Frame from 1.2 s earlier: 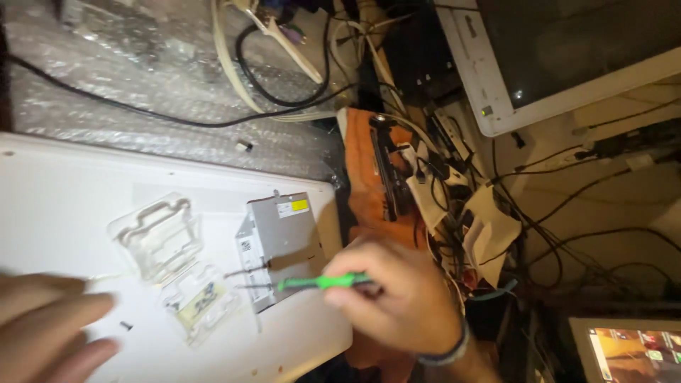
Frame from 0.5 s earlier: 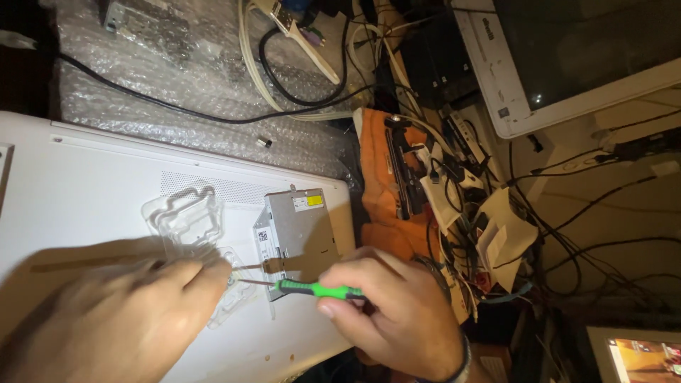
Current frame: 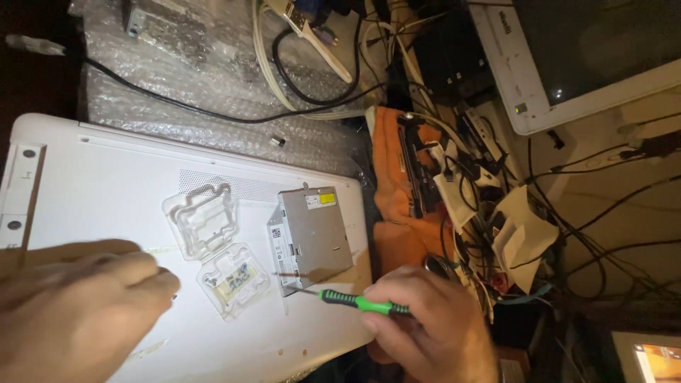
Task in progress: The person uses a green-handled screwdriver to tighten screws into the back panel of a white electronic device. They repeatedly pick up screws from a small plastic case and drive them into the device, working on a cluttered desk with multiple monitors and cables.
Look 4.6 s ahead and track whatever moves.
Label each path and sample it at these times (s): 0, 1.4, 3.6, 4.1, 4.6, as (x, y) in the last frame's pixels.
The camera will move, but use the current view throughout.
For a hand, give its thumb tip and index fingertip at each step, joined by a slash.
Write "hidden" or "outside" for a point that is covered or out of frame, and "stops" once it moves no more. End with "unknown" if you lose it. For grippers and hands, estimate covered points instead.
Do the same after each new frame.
green-handled screwdriver: (349, 300) (294, 348) (397, 176) (391, 176) (391, 173)
small black screw: (173, 297) (190, 327) (359, 181) stops
left hand: (143, 317)/(149, 312) (183, 341)/(193, 315) unknown
right hand: (367, 315)/(371, 291) (311, 359)/(323, 339) (398, 178)/(396, 169) (393, 182)/(397, 166) (387, 175)/(403, 171)

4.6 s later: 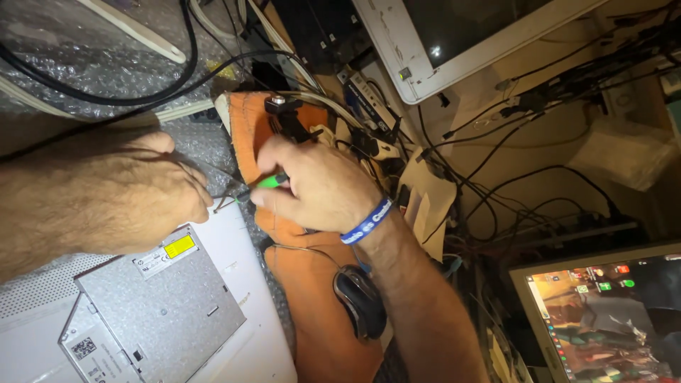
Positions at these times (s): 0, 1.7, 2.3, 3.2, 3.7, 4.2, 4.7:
left hand: (164, 218)/(183, 218) (169, 219)/(160, 217) (176, 220)/(172, 220) (171, 201)/(167, 202) (171, 212)/(173, 208) (175, 208)/(173, 215) (167, 216)/(169, 213)
right hand: (257, 189)/(277, 180) (234, 194)/(265, 176) (232, 195)/(265, 178) (241, 193)/(267, 175) (238, 197)/(261, 181) (239, 192)/(265, 175) (235, 194)/(258, 172)

